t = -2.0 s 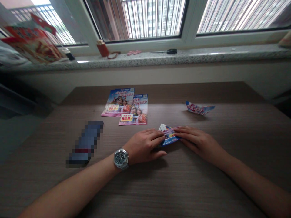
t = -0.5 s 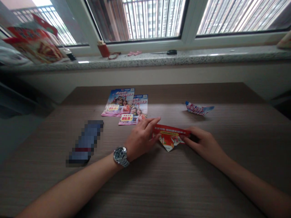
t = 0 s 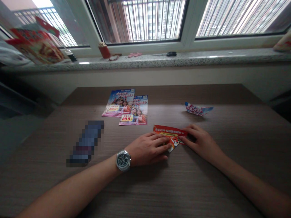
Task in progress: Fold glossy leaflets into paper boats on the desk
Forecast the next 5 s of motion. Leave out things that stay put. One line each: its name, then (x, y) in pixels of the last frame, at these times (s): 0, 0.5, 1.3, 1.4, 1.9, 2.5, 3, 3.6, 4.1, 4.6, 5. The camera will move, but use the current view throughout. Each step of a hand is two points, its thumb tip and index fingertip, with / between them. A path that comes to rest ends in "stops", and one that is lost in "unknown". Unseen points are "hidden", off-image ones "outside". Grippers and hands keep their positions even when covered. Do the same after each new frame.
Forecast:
partly folded blue and red leaflet: (170, 136) (170, 134) (170, 136) (170, 137) (170, 139) (170, 141) (170, 141) (171, 137) (171, 135) (175, 143) (174, 145)
left hand: (168, 159)/(173, 146) (168, 157)/(174, 144) (162, 136)/(165, 124) (162, 137)/(165, 125) (163, 138)/(167, 134) (166, 144)/(168, 137) (165, 145)/(167, 140) (168, 151)/(174, 142) (168, 154)/(174, 140) (167, 159)/(175, 145) (168, 159)/(175, 146)
right hand: (181, 137)/(179, 134) (181, 136)/(177, 128) (179, 137)/(176, 130) (179, 138)/(176, 131) (179, 139)/(171, 133) (177, 146)/(170, 138) (178, 147)/(170, 142) (179, 145)/(172, 136) (179, 147)/(171, 140) (180, 143)/(170, 133) (178, 146)/(170, 137)

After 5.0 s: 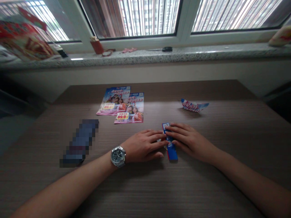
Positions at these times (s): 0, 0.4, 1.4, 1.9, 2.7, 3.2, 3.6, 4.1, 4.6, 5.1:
right hand: (174, 142)/(165, 134) (173, 142)/(164, 133) (173, 142)/(165, 133) (173, 142)/(165, 134) (173, 142)/(165, 134) (173, 142)/(165, 134) (172, 141)/(165, 133) (175, 135)/(170, 132) (172, 133)/(172, 134) (170, 124)/(171, 126)

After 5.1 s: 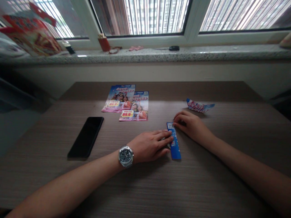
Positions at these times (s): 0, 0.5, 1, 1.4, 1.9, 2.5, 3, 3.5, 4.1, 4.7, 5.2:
partly folded blue and red leaflet: (174, 142) (174, 142) (174, 142) (174, 142) (173, 142) (173, 143) (167, 139) (165, 139) (165, 139) (167, 141) (168, 140)
left hand: (169, 151)/(174, 139) (169, 151)/(174, 139) (169, 150)/(174, 138) (168, 150)/(174, 139) (168, 150)/(174, 139) (168, 150)/(175, 139) (150, 144)/(153, 128) (122, 139)/(118, 122) (136, 142)/(136, 125) (166, 149)/(169, 138) (166, 151)/(169, 138)
right hand: (175, 123)/(175, 125) (176, 124)/(177, 125) (177, 138)/(179, 139) (179, 148)/(181, 148) (179, 157)/(181, 156) (180, 149)/(174, 144) (176, 147)/(171, 144) (174, 146)/(168, 144) (174, 146)/(168, 143) (174, 145)/(169, 142) (173, 132)/(172, 133)

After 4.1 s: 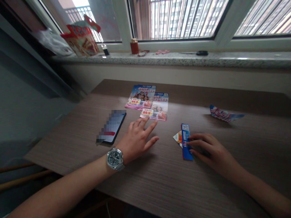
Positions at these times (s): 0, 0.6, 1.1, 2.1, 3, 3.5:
left hand: (157, 138)/(158, 122) (186, 150)/(189, 140) (186, 152)/(189, 140) (186, 150)/(190, 141) stops
right hand: (194, 149)/(188, 146) (194, 148)/(189, 144) (193, 135)/(193, 136) (192, 126)/(192, 127) (194, 158)/(195, 159) (197, 142)/(193, 141)

